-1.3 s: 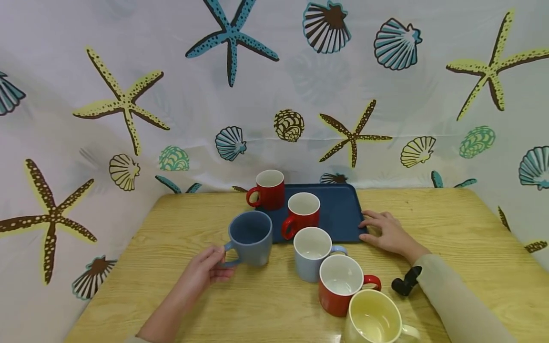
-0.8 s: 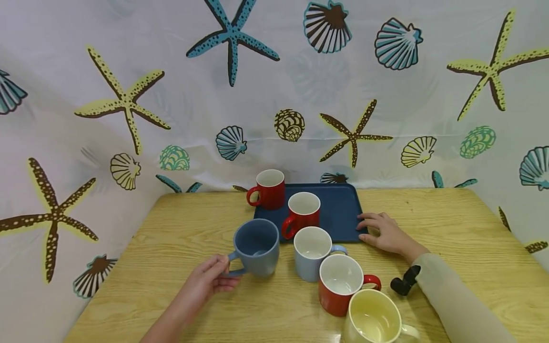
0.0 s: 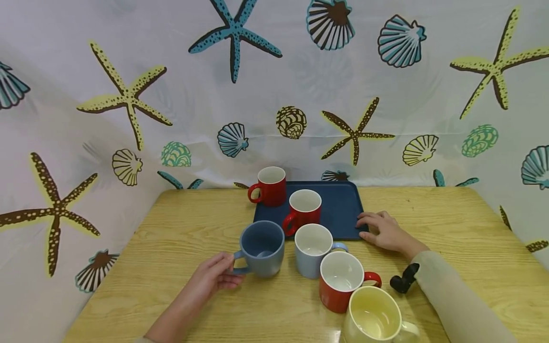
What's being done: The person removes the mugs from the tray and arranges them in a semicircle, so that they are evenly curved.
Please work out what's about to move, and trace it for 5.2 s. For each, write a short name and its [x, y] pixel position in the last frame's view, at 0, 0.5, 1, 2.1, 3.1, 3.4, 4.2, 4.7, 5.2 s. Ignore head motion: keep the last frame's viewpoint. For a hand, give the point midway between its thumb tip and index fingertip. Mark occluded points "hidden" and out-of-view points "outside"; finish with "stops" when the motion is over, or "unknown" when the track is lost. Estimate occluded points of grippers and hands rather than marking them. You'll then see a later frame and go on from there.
left hand: [224, 253] [226, 246] [231, 242] [237, 231] [258, 209] [266, 212] [274, 213] [279, 213] [272, 208]

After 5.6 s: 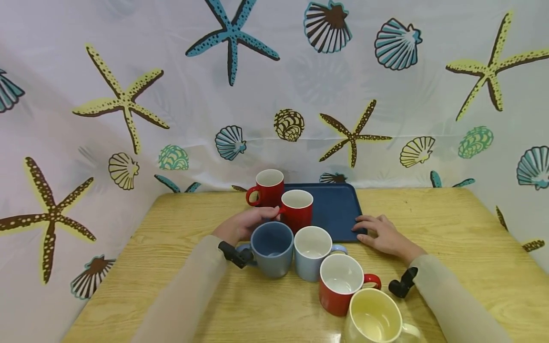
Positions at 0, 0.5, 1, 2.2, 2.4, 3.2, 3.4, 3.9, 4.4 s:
red mug with white inside: [297, 211] [283, 210] [264, 208] [233, 219] [227, 224] [210, 250] [208, 261] [217, 274] [237, 278]
left hand: [265, 208] [253, 209] [240, 208] [208, 224] [201, 230] [180, 258] [176, 266] [179, 281] [198, 280]

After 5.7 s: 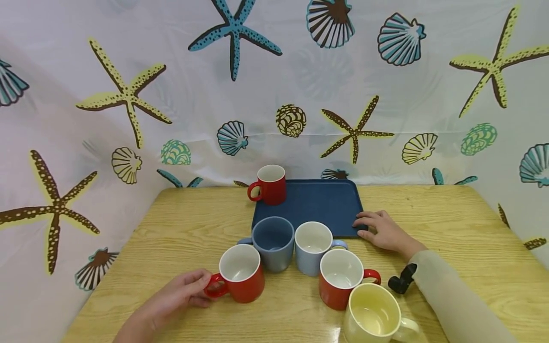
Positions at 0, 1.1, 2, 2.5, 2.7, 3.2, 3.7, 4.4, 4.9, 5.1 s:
left hand: [209, 265] [215, 234] [222, 217] [227, 204] [228, 201] [234, 191] [238, 187] [245, 185] stops

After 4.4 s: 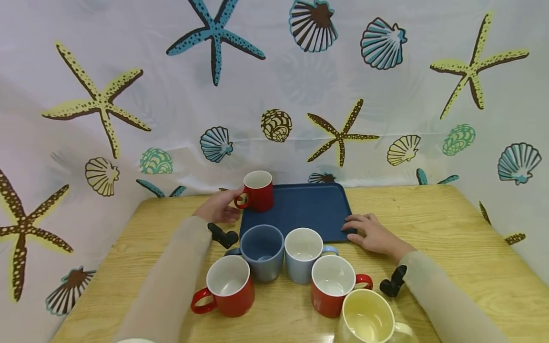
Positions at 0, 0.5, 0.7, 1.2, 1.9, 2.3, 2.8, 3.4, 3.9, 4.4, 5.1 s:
red mug with white inside: [257, 191] [257, 191] [258, 192] [256, 199] [255, 208] [252, 209] [242, 206] [220, 216] [204, 228] [189, 244] [178, 268]
left hand: [231, 192] [232, 191] [233, 191] [231, 196] [229, 204] [223, 206] [213, 206] [192, 219] [177, 235] [162, 251] [150, 273]

